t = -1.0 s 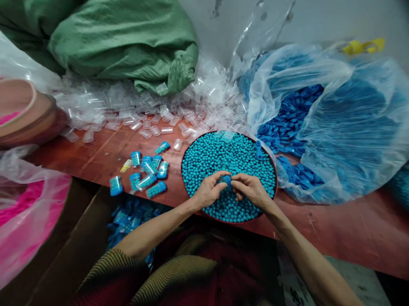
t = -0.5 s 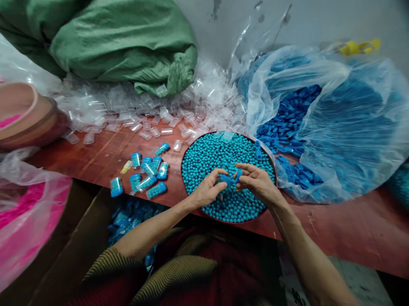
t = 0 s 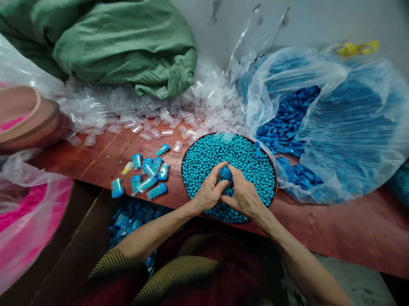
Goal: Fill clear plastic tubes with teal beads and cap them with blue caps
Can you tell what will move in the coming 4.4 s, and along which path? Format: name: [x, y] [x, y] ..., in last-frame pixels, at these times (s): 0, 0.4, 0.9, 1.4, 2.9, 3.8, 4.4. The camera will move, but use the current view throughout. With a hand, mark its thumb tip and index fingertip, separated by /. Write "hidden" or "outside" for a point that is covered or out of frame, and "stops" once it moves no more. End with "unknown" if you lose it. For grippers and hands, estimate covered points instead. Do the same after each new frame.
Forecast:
clear tube of teal beads with blue cap: [226, 176] [223, 184] [166, 168] stops
left hand: [228, 182]/[228, 165] [225, 182]/[226, 177] [168, 168]/[166, 161] [225, 183]/[224, 175] [226, 180]/[227, 169] [225, 179]/[225, 171] [226, 180]/[227, 163]
right hand: [217, 191]/[225, 166] [213, 192]/[224, 172] [250, 158]/[255, 150] [245, 169]/[238, 164] [230, 174]/[226, 175] [231, 184]/[225, 176] [216, 196]/[225, 164]

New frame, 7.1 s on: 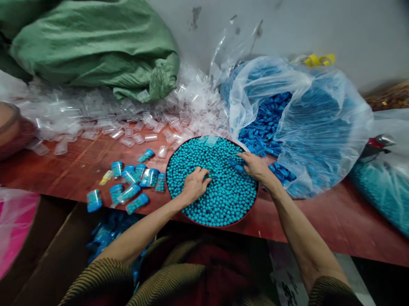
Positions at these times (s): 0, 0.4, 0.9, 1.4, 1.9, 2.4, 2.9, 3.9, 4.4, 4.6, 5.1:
clear tube of teal beads with blue cap: [208, 176] [207, 175] [204, 176] [202, 174] [204, 175] [207, 177] [207, 179] [207, 181] [207, 186] [204, 188] [144, 172]
left hand: [210, 179]/[209, 175] [209, 179]/[209, 175] [207, 177]/[206, 175] [206, 176]/[203, 176] [207, 177]/[207, 173] [207, 178]/[207, 172] [211, 182]/[210, 170] [210, 183]/[211, 168] [211, 184]/[210, 179] [207, 183]/[208, 180] [151, 170]/[149, 162]
right hand: [246, 164]/[235, 155] [230, 167]/[233, 165] [231, 167]/[231, 162] [221, 168]/[216, 162] [218, 173]/[213, 172] [215, 174]/[216, 176] [213, 177]/[212, 182] [200, 197]/[207, 168] [199, 199]/[206, 174] [195, 198]/[204, 173] [262, 162]/[258, 156]

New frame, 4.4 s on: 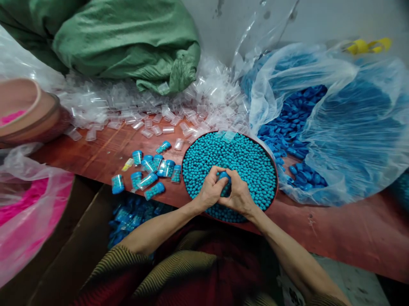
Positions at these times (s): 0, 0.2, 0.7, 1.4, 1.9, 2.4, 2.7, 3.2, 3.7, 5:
clear tube of teal beads with blue cap: [224, 180] [220, 182] [163, 161] [161, 167] stops
clear tube of teal beads with blue cap: hidden hidden hidden [224, 168] [227, 169] [225, 164] [223, 164] [227, 170] [226, 175] [213, 175]
left hand: [228, 178]/[226, 174] [223, 178]/[224, 175] [169, 160]/[167, 152] [225, 172]/[224, 166] [228, 171]/[228, 167] [225, 167]/[225, 166] [225, 167]/[224, 166] [231, 178]/[231, 161] [229, 177]/[228, 169] [212, 176]/[212, 170]
right hand: [213, 192]/[223, 168] [210, 191]/[221, 167] [284, 161]/[279, 155] [248, 166]/[248, 160] [242, 171]/[238, 166] [238, 168]/[231, 163] [241, 169]/[236, 165] [235, 172]/[231, 171] [234, 180]/[230, 176] [214, 192]/[219, 169]

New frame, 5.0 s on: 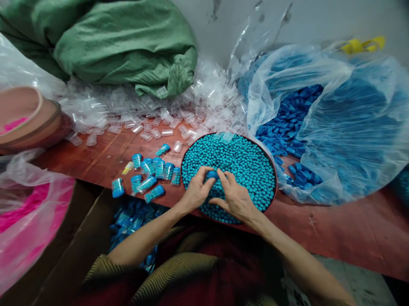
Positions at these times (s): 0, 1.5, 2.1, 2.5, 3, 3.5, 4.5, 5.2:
clear tube of teal beads with blue cap: [212, 177] [159, 177] stops
clear tube of teal beads with blue cap: hidden [219, 169] [220, 169] [218, 172] [219, 171] [222, 172] [225, 172] [226, 175]
left hand: [211, 177]/[211, 172] [224, 169]/[219, 169] [224, 170]/[221, 168] [222, 174]/[221, 170] [222, 176]/[221, 171] [223, 178]/[224, 165] unknown
right hand: [213, 194]/[218, 170] [276, 154]/[275, 151] [269, 159]/[265, 155] [246, 171]/[243, 169] [234, 170]/[230, 165] [227, 173]/[220, 171] [223, 180]/[224, 161] [218, 191]/[228, 163]

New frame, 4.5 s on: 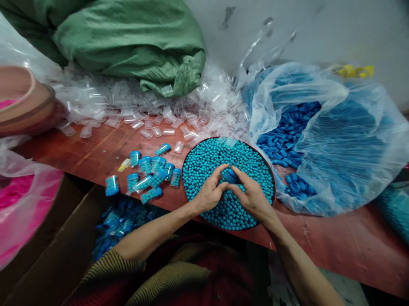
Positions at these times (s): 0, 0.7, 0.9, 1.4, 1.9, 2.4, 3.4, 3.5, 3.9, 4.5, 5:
clear tube of teal beads with blue cap: [229, 177] [229, 180] [227, 183] [227, 184] [225, 190] [190, 173] hidden hidden hidden hidden hidden
bunch of capped bead tubes: [148, 176] [148, 176] [148, 176] [148, 176] [148, 176] [148, 176] [120, 173] [117, 169] [127, 176] [113, 194] hidden
right hand: [227, 185]/[228, 166] [221, 195]/[231, 168] [232, 185]/[226, 174] [218, 198]/[227, 171] [212, 199]/[226, 175] [233, 187]/[237, 170] [241, 190]/[238, 184] [241, 191]/[238, 184] [163, 158]/[154, 154] [121, 183]/[121, 181] [221, 180]/[219, 169]

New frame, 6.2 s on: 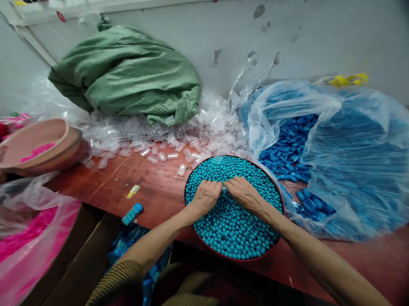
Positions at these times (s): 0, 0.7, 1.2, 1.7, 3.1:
few empty clear tubes: [223, 186] [223, 202] [222, 194] [220, 200] [220, 200]
handful of empty clear tubes: hidden hidden hidden [192, 165] [226, 182]
left hand: [218, 190]/[219, 190] [221, 207]/[218, 205] [217, 201]/[217, 192] [189, 168]/[186, 168] [219, 198]/[222, 193]
right hand: [228, 188]/[227, 191] [228, 205]/[232, 208] [235, 193]/[233, 184] [216, 162]/[216, 159] [239, 170]/[232, 166]

